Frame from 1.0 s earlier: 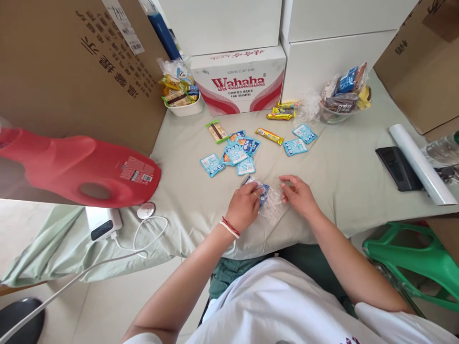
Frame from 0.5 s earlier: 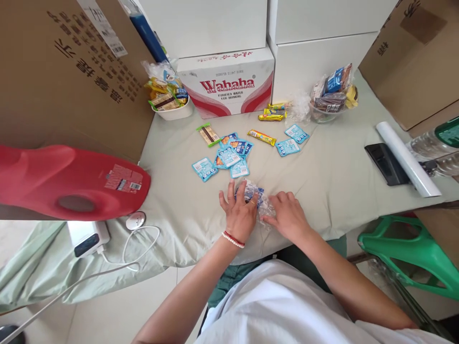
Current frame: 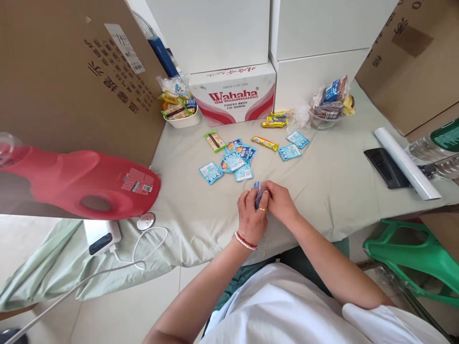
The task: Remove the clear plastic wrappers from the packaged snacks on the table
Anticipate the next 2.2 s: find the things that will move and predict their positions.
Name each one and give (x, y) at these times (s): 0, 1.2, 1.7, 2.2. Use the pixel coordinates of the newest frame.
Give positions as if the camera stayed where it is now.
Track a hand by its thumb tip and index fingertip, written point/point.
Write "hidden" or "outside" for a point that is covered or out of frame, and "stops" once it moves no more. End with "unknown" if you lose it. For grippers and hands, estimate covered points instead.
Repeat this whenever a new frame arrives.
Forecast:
blue snack packets in clear wrap: (258, 194) (371, 74) hidden hidden
right hand: (264, 193)/(260, 195) (380, 65)/(372, 64) (330, 83)/(330, 91) (325, 82)/(326, 90)

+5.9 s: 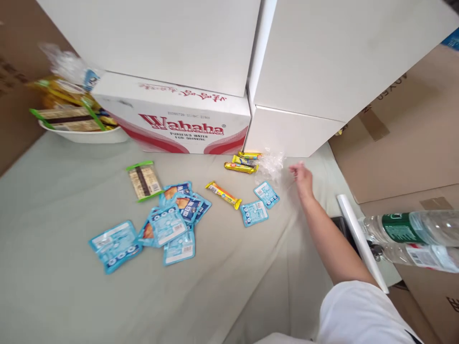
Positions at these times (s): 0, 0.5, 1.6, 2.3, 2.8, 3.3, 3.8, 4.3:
clear plastic wrap sheet: (272, 166) (289, 181) (281, 205) (282, 206) (283, 204) (280, 236) (212, 245) outside
white square bowl: (86, 130) (86, 130) (87, 138) (179, 203) (184, 161) outside (167, 204) hidden
bunch of assorted snack packets: (72, 108) (72, 108) (69, 121) (170, 195) (205, 185) stops
right hand: (286, 166)/(282, 173) (289, 194)/(291, 184) (288, 213)/(288, 207) (288, 213)/(287, 206) (288, 214)/(286, 206) (287, 240)/(280, 236) (224, 240)/(217, 243) (328, 310)/(294, 276)

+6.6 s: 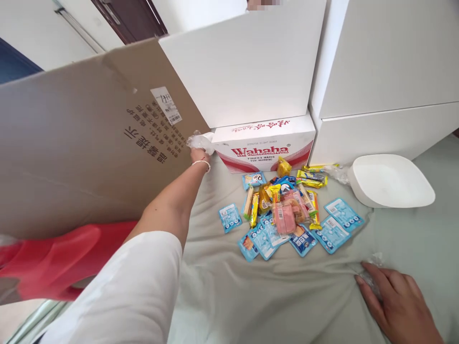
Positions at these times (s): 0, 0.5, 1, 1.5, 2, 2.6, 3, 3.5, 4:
clear plastic wrap sheet: (373, 273) (373, 275) (367, 270) (390, 278) hidden hidden hidden hidden hidden
paper cup with blue pattern: (205, 144) (204, 144) (206, 146) (238, 250) outside outside outside outside outside
crumpled clear plastic wad: (197, 141) (190, 148) hidden hidden hidden hidden (350, 318) (345, 181) (333, 174)
left hand: (211, 146)/(205, 144) (214, 142)/(196, 137) (211, 154)/(200, 145) (241, 220)/(221, 210) (291, 340)/outside outside/(346, 327) outside/(345, 318) (334, 205)/(321, 174) outside/(353, 320)
right hand: (359, 282)/(361, 264) (360, 283)/(362, 267) (360, 276)/(362, 263) (379, 254)/(381, 258) (355, 281)/(322, 241) outside/(338, 284) outside/(380, 287) outside outside/(382, 304)

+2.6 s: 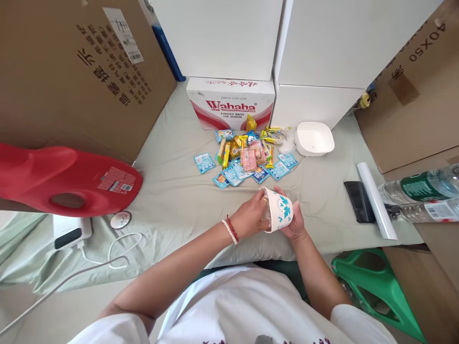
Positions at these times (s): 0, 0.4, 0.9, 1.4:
paper cup with blue pattern: (278, 210) (294, 203) (324, 216) (289, 211)
crumpled clear plastic wad: hidden (278, 200) (288, 136) (282, 131)
left hand: (272, 225)/(276, 205) (278, 210)/(275, 198) (279, 147)/(274, 127) (284, 211)/(281, 206)
right hand: (297, 200)/(275, 188) (311, 207)/(296, 188) (350, 212)/(328, 199) (307, 204)/(294, 194)

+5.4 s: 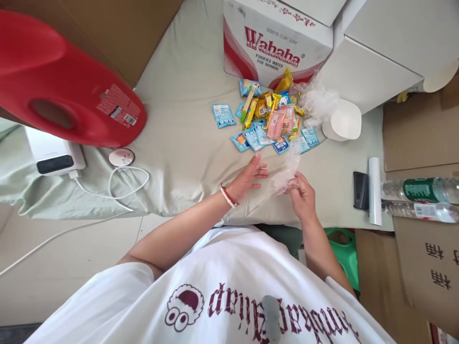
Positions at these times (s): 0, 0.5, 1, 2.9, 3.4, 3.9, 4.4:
clear plastic wrap sheet: (285, 172) (270, 178) (270, 181) (290, 189) (282, 187) (279, 185) (265, 181)
left hand: (259, 152)/(270, 166) (251, 163)/(251, 169) (252, 179)/(242, 163) (292, 159)/(283, 141) (255, 166)/(275, 158) (269, 184)/(274, 190) (240, 178)/(236, 182)
right hand: (287, 188)/(286, 193) (291, 194)/(287, 193) (284, 178)/(290, 168) (273, 186)/(262, 174) (272, 188)/(263, 174) (269, 186)/(268, 178) (287, 177)/(293, 162)

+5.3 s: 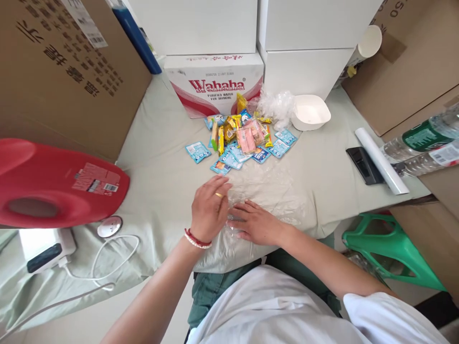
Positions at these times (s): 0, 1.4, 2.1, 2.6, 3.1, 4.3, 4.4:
pink snack packets: (250, 137) (265, 130) (313, 182) (317, 180) (254, 193) stops
left hand: (224, 195)/(234, 185) (237, 201)/(235, 186) stops
right hand: (237, 238)/(226, 226) (268, 136)/(273, 127) (313, 173)/(314, 170) (318, 186)/(321, 179) (260, 203)/(247, 183) (261, 199)/(251, 186) (262, 202)/(253, 185)

